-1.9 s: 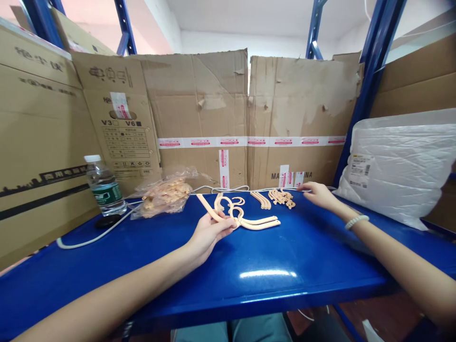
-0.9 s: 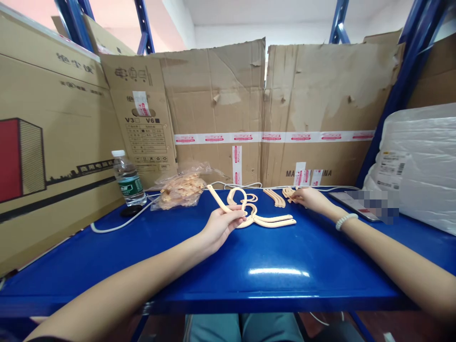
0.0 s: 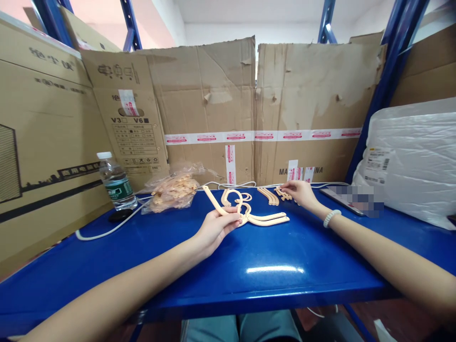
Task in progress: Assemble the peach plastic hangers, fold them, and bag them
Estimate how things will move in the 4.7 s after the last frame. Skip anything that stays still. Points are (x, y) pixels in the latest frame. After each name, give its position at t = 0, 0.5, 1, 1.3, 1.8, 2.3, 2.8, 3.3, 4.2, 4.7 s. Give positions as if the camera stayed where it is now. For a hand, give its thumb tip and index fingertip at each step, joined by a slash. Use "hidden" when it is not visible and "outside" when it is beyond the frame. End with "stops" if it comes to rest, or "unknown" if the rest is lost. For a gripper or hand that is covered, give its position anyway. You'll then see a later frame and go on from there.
peach plastic hanger with hook: (227, 210) (228, 211) (229, 212) (229, 212) (229, 212) (230, 213) (231, 212) (233, 214) (238, 209) (246, 209)
peach curved hanger arm: (266, 195) (266, 195) (266, 192) (269, 193) (258, 196) (259, 191) (260, 200) (257, 202) (266, 199) (268, 210)
left hand: (240, 216)/(238, 210) (241, 217)/(239, 210) (242, 218)/(240, 212) (242, 218)/(240, 212) (242, 218)/(240, 212) (246, 219)/(242, 214) (250, 224)/(235, 214) (250, 227)/(236, 214) (243, 212)/(235, 209) (216, 213)/(216, 209)
right hand: (281, 188)/(280, 189) (269, 204)/(263, 202) (270, 202)/(266, 204) (271, 190)/(267, 190) (264, 192)/(263, 192) (255, 210)/(254, 197) (250, 218)/(250, 209) (250, 221)/(249, 213) (256, 211)/(258, 204) (277, 210)/(277, 208)

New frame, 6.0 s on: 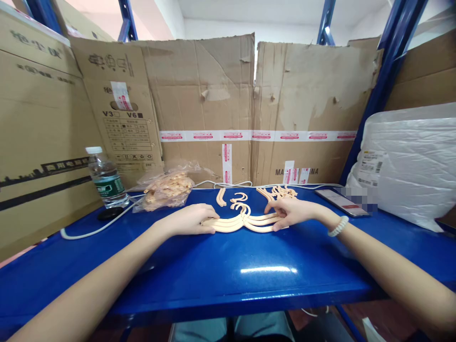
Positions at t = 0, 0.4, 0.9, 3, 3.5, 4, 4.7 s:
left hand: (216, 232)/(221, 223) (214, 229)/(219, 223) (215, 231)/(216, 223) (217, 226)/(217, 224) (217, 226)/(218, 223) (207, 204)/(219, 200) (211, 207)/(221, 207)

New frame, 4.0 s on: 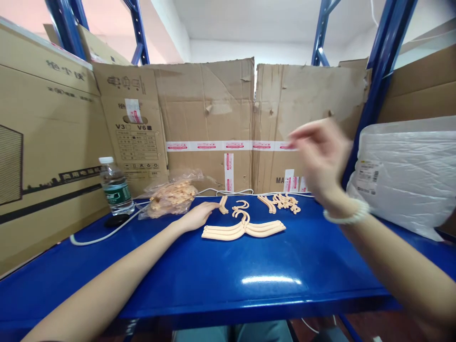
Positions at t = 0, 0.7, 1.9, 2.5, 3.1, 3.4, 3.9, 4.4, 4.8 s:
peach curved hanger arm: (221, 204) (221, 206) (226, 229) (218, 233) (217, 236) (217, 239) (220, 251) (223, 248) (222, 241)
peach plastic hanger hook: (239, 208) (240, 207) (243, 226) (246, 227) (249, 219) (251, 222) (247, 230) stops
left hand: (210, 211)/(222, 206) (214, 214)/(224, 213) (237, 232)/(229, 226) (240, 240)/(226, 239) (240, 242)/(229, 243) (240, 241)/(230, 245) (239, 247)/(233, 253) (241, 249)/(235, 256) (246, 247)/(233, 246)

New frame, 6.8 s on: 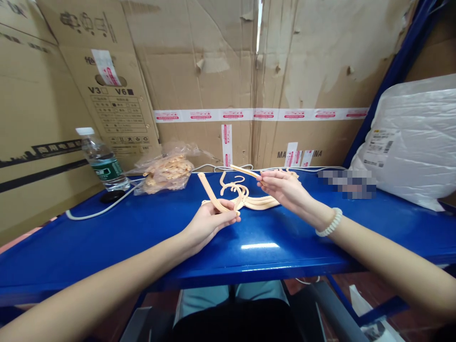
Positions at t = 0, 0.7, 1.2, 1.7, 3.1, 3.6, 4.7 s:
peach curved hanger arm: (213, 198) (212, 201) (215, 200) (215, 198) (223, 196) (224, 202) (222, 198)
peach plastic hanger hook: (232, 194) (227, 201) hidden hidden (242, 182) (240, 188) (239, 186)
peach curved hanger arm: (249, 173) (254, 178) (250, 193) (252, 195) (266, 198) (262, 199) (261, 196)
left hand: (240, 213)/(234, 208) (240, 216)/(226, 203) (242, 219)/(228, 204) (242, 219)/(229, 209) (207, 194)/(204, 191) (206, 214)/(204, 213) (216, 211)/(220, 192)
right hand: (262, 178)/(261, 174) (247, 202)/(250, 195) (241, 216)/(239, 206) (242, 219)/(240, 208) (285, 200)/(285, 197) (283, 212)/(284, 207) (274, 211)/(262, 189)

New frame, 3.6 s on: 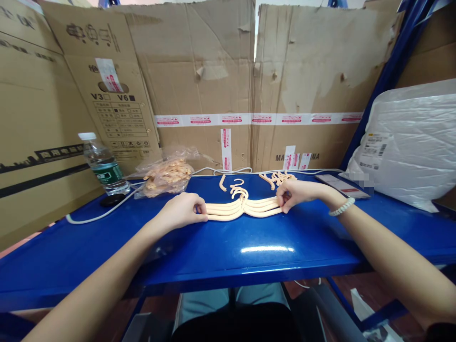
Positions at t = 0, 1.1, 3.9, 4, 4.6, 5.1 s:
left hand: (207, 218)/(204, 216) (216, 214)/(220, 196) (212, 189)/(222, 187) (212, 188)/(221, 186) (215, 190)/(226, 189) (219, 191)/(221, 195)
right hand: (282, 215)/(283, 210) (273, 214)/(261, 192) (310, 166)/(305, 172) (310, 166)/(305, 172) (242, 184)/(235, 185) (239, 179)/(238, 179)

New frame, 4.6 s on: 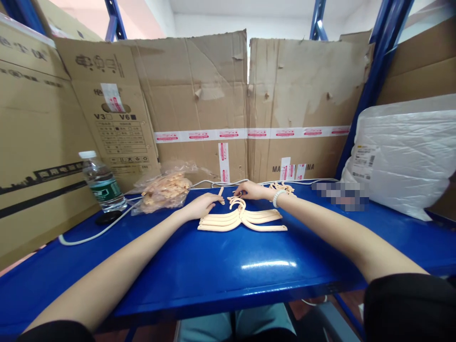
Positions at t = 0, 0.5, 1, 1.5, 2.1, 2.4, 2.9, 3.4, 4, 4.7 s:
peach curved hanger arm: (220, 195) (217, 199) (226, 194) (209, 211) (211, 225) (214, 229) (216, 233) (215, 231) (216, 228) (217, 219)
peach plastic hanger hook: (237, 195) (237, 190) (246, 202) (237, 205) (248, 207) (245, 211) (244, 215) (244, 214) (246, 214) (243, 212)
left hand: (215, 204)/(226, 202) (218, 205)/(220, 209) (230, 209)/(225, 205) (235, 223)/(224, 222) (236, 228)/(224, 232) (236, 232)/(226, 237) (239, 233)/(228, 240) (239, 233)/(228, 240) (242, 234)/(228, 239) (242, 234)/(229, 221)
right hand: (241, 197)/(234, 198) (238, 192)/(237, 192) (246, 194)/(244, 196) (241, 220)/(241, 208) (243, 223)/(242, 221) (241, 223)/(239, 224) (239, 226)/(236, 226) (238, 226)/(236, 227) (236, 229)/(242, 227) (236, 227)/(237, 227)

